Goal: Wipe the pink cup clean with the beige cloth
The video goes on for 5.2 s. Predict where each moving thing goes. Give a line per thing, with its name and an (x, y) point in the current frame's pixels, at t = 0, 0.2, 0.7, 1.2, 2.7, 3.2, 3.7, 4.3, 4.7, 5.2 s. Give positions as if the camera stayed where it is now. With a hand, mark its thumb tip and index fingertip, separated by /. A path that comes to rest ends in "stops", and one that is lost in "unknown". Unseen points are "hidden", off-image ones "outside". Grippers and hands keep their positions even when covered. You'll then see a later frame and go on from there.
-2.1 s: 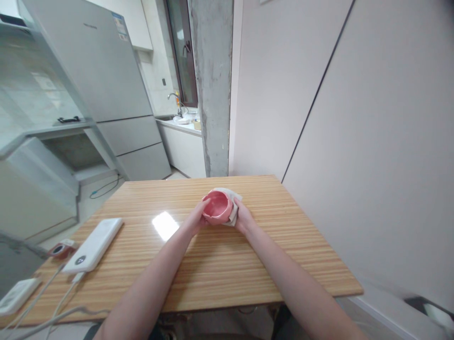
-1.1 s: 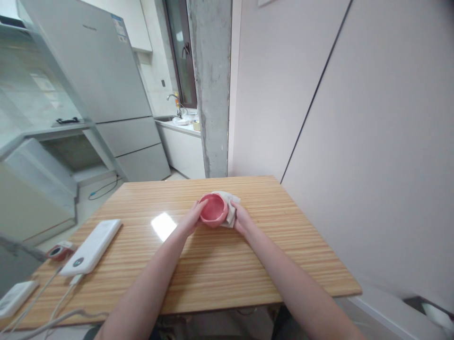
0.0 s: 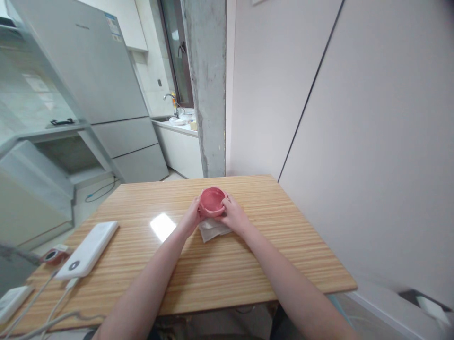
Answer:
pink cup: (213, 201) (241, 183) (272, 189) stops
beige cloth: (214, 228) (214, 228) (214, 228) (214, 218) (209, 205) (211, 206) (211, 207) (207, 207) (208, 206) (208, 211)
right hand: (215, 218)/(217, 208) (237, 196)/(244, 192) (264, 195)/(273, 191) (264, 193)/(276, 190) (242, 202)/(243, 191) (240, 209)/(237, 203) (241, 210)/(238, 202) (232, 215)/(232, 203) (214, 225)/(217, 209) (222, 210)/(214, 201)

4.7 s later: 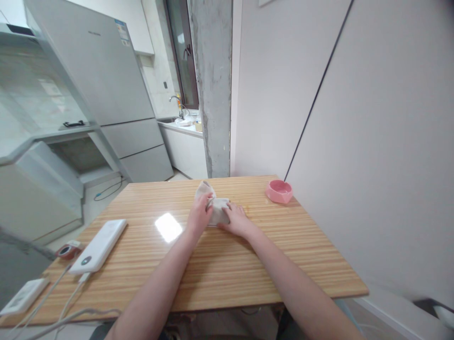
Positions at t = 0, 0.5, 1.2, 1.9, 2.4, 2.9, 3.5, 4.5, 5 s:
pink cup: (279, 191) (279, 191) (279, 191) (279, 191) (279, 191) (280, 190) (218, 202) (153, 200) (153, 200)
beige cloth: (214, 205) (215, 210) (291, 222) (296, 223) (296, 223) (296, 223) (296, 223) (299, 223) (207, 221)
left hand: (209, 205)/(211, 194) (224, 214)/(225, 199) (220, 214)/(221, 217) (222, 218)/(225, 221) (222, 217)/(224, 221) (223, 217)/(223, 222) (222, 216)/(219, 212) (166, 200)/(159, 199) (192, 192)/(199, 195)
right hand: (219, 224)/(222, 209) (227, 210)/(219, 201) (286, 225)/(287, 213) (220, 211)/(215, 209) (232, 204)/(228, 198) (270, 193)/(273, 195) (222, 213)/(222, 208) (270, 207)/(267, 205) (242, 195)/(241, 193)

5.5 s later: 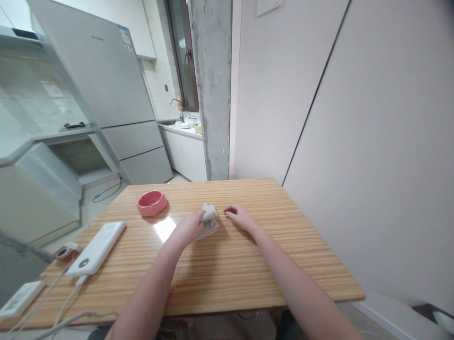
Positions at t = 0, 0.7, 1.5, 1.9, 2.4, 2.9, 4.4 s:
pink cup: (152, 203) (152, 203) (152, 203) (152, 203) (152, 203) (152, 204) (226, 208)
beige cloth: (207, 221) (149, 241) (143, 243) (143, 243) (143, 243) (143, 243) (158, 232)
left hand: (202, 225)/(209, 218) (145, 223)/(144, 214) (228, 211)/(233, 210) (229, 214)/(233, 209) (228, 212)/(233, 209) (163, 202)/(156, 206) (190, 215)/(185, 200)
right hand: (226, 214)/(224, 213) (227, 213)/(224, 214) (230, 213)/(224, 203) (228, 212)/(223, 206) (229, 212)/(223, 206) (229, 212)/(225, 211) (232, 207)/(230, 197)

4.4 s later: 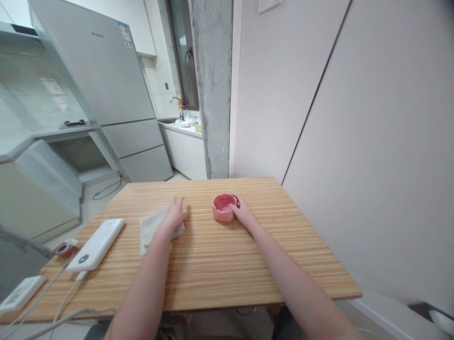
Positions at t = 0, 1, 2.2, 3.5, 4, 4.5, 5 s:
pink cup: (225, 207) (226, 209) hidden (213, 201) stops
beige cloth: (157, 230) (203, 208) (224, 211) (220, 210) (223, 208) (223, 208) (220, 211)
left hand: (189, 213)/(185, 198) (202, 198)/(204, 196) unknown
right hand: (231, 206)/(229, 196) (230, 199)/(231, 191) (221, 219)/(221, 216) (216, 219)/(210, 210) (219, 217)/(213, 212) stops

